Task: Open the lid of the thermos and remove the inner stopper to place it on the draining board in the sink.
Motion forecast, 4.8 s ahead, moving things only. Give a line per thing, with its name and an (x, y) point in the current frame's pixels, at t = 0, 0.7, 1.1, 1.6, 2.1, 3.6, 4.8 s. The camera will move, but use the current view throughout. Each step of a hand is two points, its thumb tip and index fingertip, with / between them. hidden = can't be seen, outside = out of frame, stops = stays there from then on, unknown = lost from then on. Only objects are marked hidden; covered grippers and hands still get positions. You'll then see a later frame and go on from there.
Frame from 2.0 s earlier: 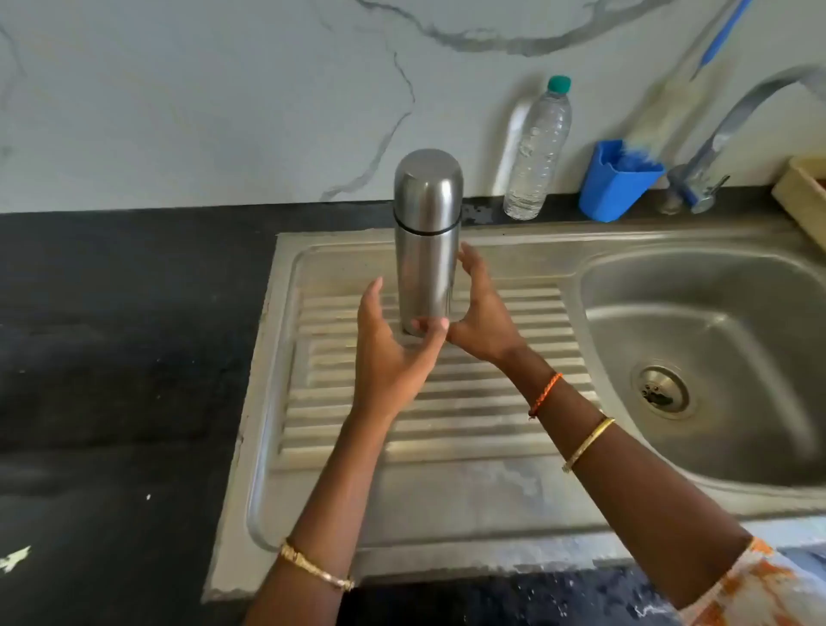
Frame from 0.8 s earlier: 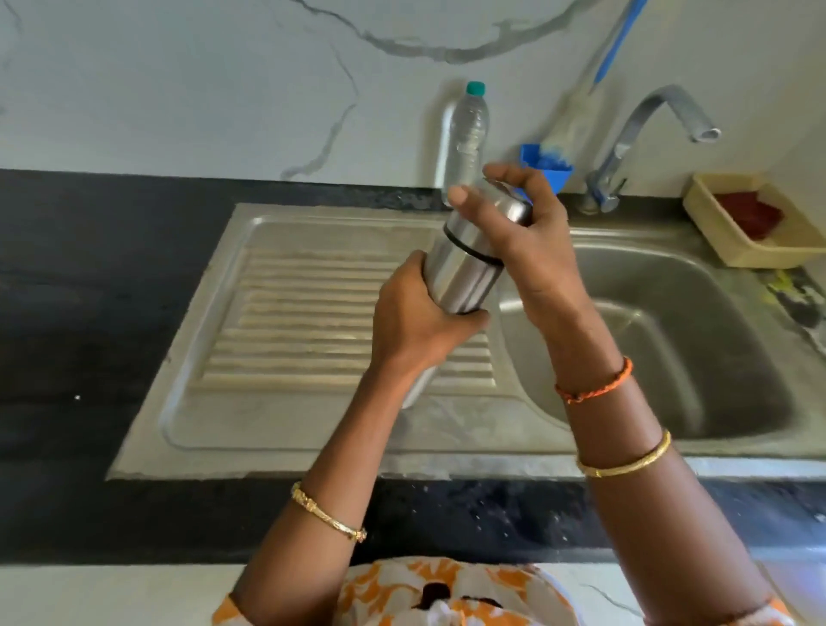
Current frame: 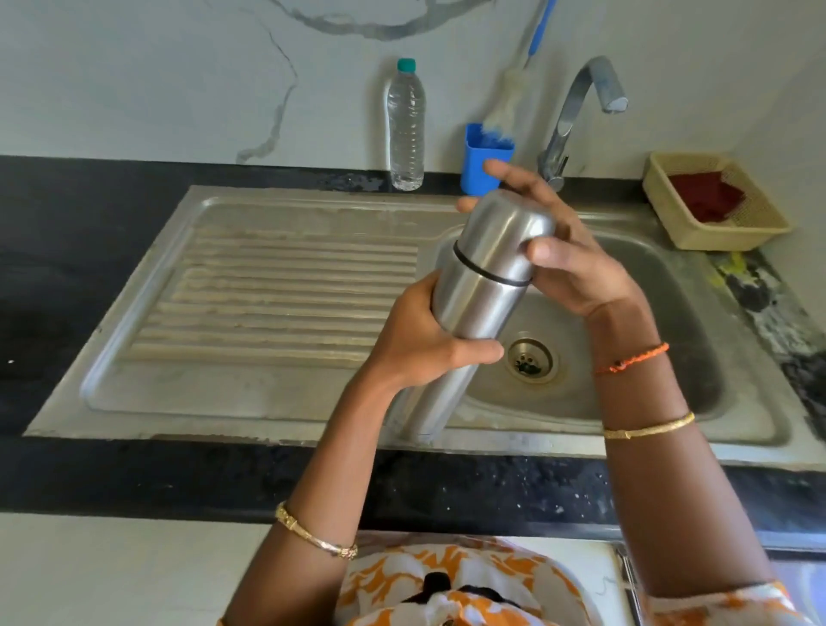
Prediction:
stainless steel thermos body: (454, 342) (439, 323) (437, 311) (428, 321) (440, 318) (271, 325) (358, 298)
steel thermos cup lid: (505, 236) (520, 246) (517, 255) (528, 269) (545, 282) (383, 250) (373, 247)
black thermos stopper: hidden hidden hidden hidden hidden (244, 227) (400, 191)
left hand: (502, 350)/(483, 298) (487, 337)/(465, 281) (479, 334)/(460, 281) (484, 347)/(463, 285) (491, 347)/(475, 280) (305, 308)/(270, 277) (412, 305)/(378, 247)
right hand: (499, 254)/(479, 194) (535, 262)/(517, 181) (521, 233)/(514, 224) (534, 255)/(528, 271) (514, 228)/(536, 277) (363, 263)/(396, 239) (354, 206)/(375, 168)

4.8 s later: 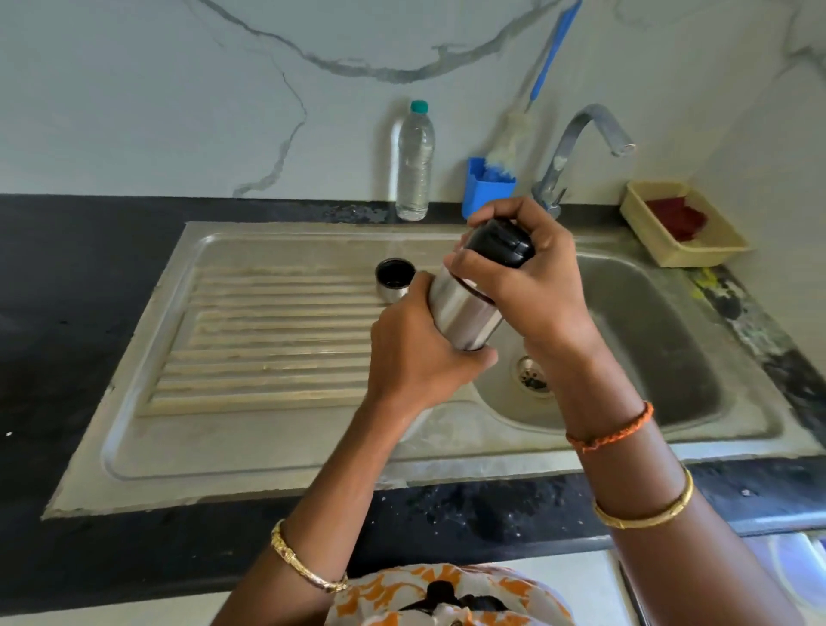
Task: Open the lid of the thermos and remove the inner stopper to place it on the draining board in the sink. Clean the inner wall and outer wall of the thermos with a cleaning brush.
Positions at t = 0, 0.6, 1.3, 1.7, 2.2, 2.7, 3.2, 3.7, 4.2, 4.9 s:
stainless steel thermos body: (439, 342) (534, 353) (528, 336) (518, 344) (521, 349) (510, 346) (421, 334) (292, 337) (288, 347) (532, 328)
black thermos stopper: (498, 245) (596, 257) (621, 274) (602, 286) (607, 285) (594, 276) (487, 271) (388, 322) stops
left hand: (494, 345)/(455, 292) (583, 365)/(559, 307) (572, 356)/(550, 300) (559, 365)/(540, 313) (563, 369)/(541, 314) (552, 359)/(520, 303) (462, 334)/(422, 298) (328, 335)/(293, 304) (329, 348)/(290, 306) (579, 332)/(549, 288)
right hand: (450, 259)/(472, 224) (580, 277)/(546, 212) (623, 286)/(595, 233) (610, 313)/(580, 272) (600, 312)/(583, 271) (592, 307)/(567, 265) (488, 277)/(498, 250) (375, 341)/(405, 322) (396, 331)/(408, 309) (513, 343)/(538, 304)

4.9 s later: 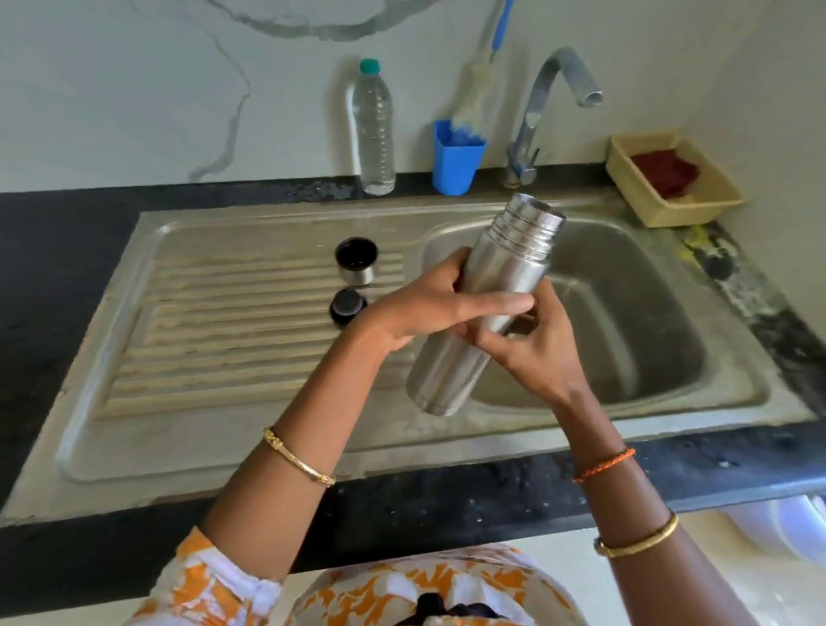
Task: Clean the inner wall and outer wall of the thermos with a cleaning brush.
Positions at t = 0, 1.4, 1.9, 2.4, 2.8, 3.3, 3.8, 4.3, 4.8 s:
stainless steel thermos body: (484, 307) (556, 318) (557, 316) (558, 319) (559, 318) (543, 325) (539, 321) (525, 299) (502, 281)
left hand: (528, 310)/(505, 261) (566, 305)/(551, 313) (566, 306)/(551, 307) (572, 308)/(554, 309) (578, 307)/(561, 309) (566, 313)/(550, 314) (573, 299)/(534, 305) (511, 280)/(493, 276) (470, 264)/(456, 260)
right hand: (461, 325)/(493, 279) (558, 295)/(552, 306) (558, 296)/(551, 304) (560, 299)/(551, 308) (560, 301)/(548, 310) (566, 299)/(544, 313) (558, 300)/(546, 314) (547, 278)/(533, 293) (531, 263)/(509, 282)

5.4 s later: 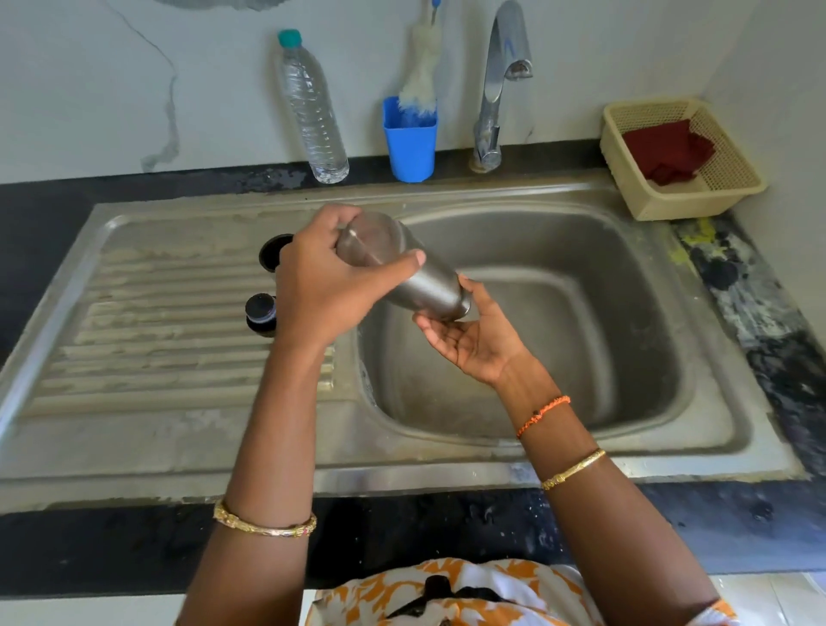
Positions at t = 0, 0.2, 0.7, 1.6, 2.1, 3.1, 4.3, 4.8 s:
stainless steel thermos body: (407, 271) (432, 276) (470, 270) (492, 287) (473, 265) (400, 236) (362, 215) (365, 213)
blue and white bottle brush: (427, 39) (427, 39) (427, 39) (427, 39) (427, 39) (427, 39) (427, 8) (432, 10)
left hand: (421, 249)/(372, 218) (468, 274)/(414, 219) (500, 274)/(461, 220) (485, 350)/(447, 283) (505, 295)/(460, 247) (406, 189)/(373, 177) (360, 163)/(331, 161) (363, 160)/(336, 157)
right hand: (454, 275)/(422, 312) (462, 286)/(431, 322) (487, 263)/(463, 290) (467, 297)/(501, 250) (458, 267)/(470, 214) (401, 210)/(384, 168) outside outside

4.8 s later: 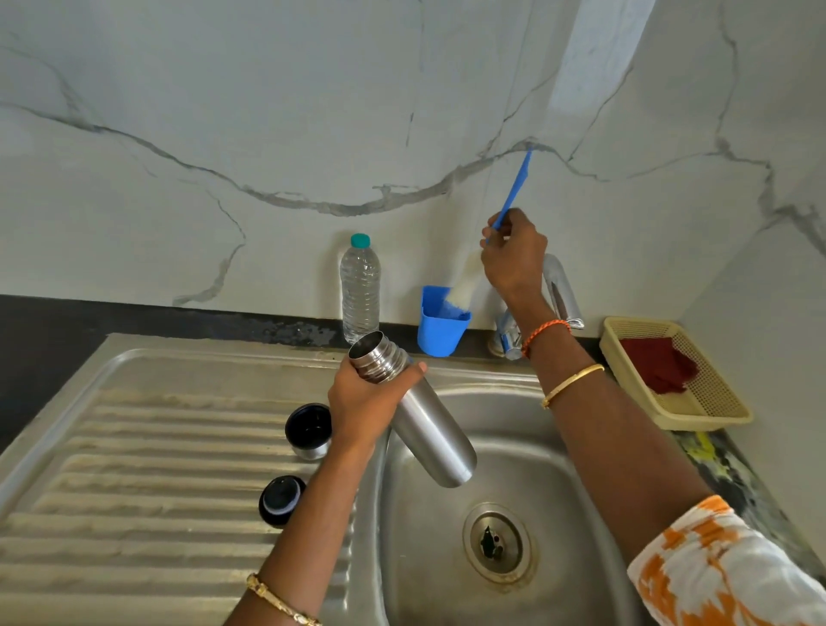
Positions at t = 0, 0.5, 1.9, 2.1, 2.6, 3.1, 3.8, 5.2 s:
stainless steel thermos body: (416, 413) (417, 433) (513, 556) (506, 559) (496, 571) (523, 602) (562, 558) (489, 491)
blue and white bottle brush: (485, 248) (494, 219) (729, 565) (722, 560) (737, 536) (745, 510) (701, 492) (658, 554)
left hand: (423, 366)/(393, 354) (431, 387)/(398, 375) (555, 549)/(524, 495) (551, 560)/(527, 502) (554, 599)/(537, 528) (576, 616)/(557, 549) (616, 581)/(595, 513) (556, 466)/(491, 471)
right hand: (495, 234)/(493, 224) (499, 203)/(510, 203) (809, 598)/(824, 611) (799, 588)/(821, 598) (803, 534)/outside (795, 496)/outside (739, 476)/(753, 471) (714, 593)/(707, 572)

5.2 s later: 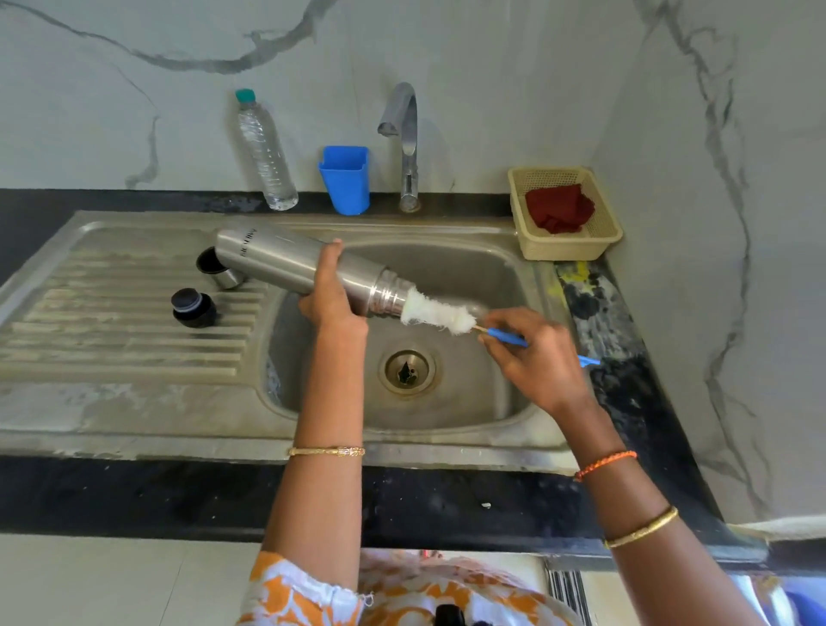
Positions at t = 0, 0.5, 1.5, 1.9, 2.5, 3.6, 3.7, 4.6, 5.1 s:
stainless steel thermos body: (310, 268) (275, 255) (311, 253) (315, 249) (326, 257) (327, 274) (328, 262) (340, 301) (347, 273)
blue and white bottle brush: (462, 323) (401, 339) (396, 317) (394, 320) (398, 324) (396, 333) (391, 326) (407, 344) (413, 318)
left hand: (348, 238)/(332, 267) (309, 240)/(318, 249) (338, 241)/(340, 248) (329, 241)/(342, 249) (326, 244)/(355, 253) (341, 246)/(356, 268) (329, 241)/(359, 255) (304, 246)/(325, 280) (292, 238)/(321, 264)
right hand: (485, 337)/(483, 322) (419, 355)/(432, 384) (416, 338)/(419, 344) (410, 329)/(400, 353) (416, 332)/(404, 352) (408, 340)/(403, 348) (408, 335)/(393, 348) (424, 355)/(424, 351) (431, 328)/(430, 331)

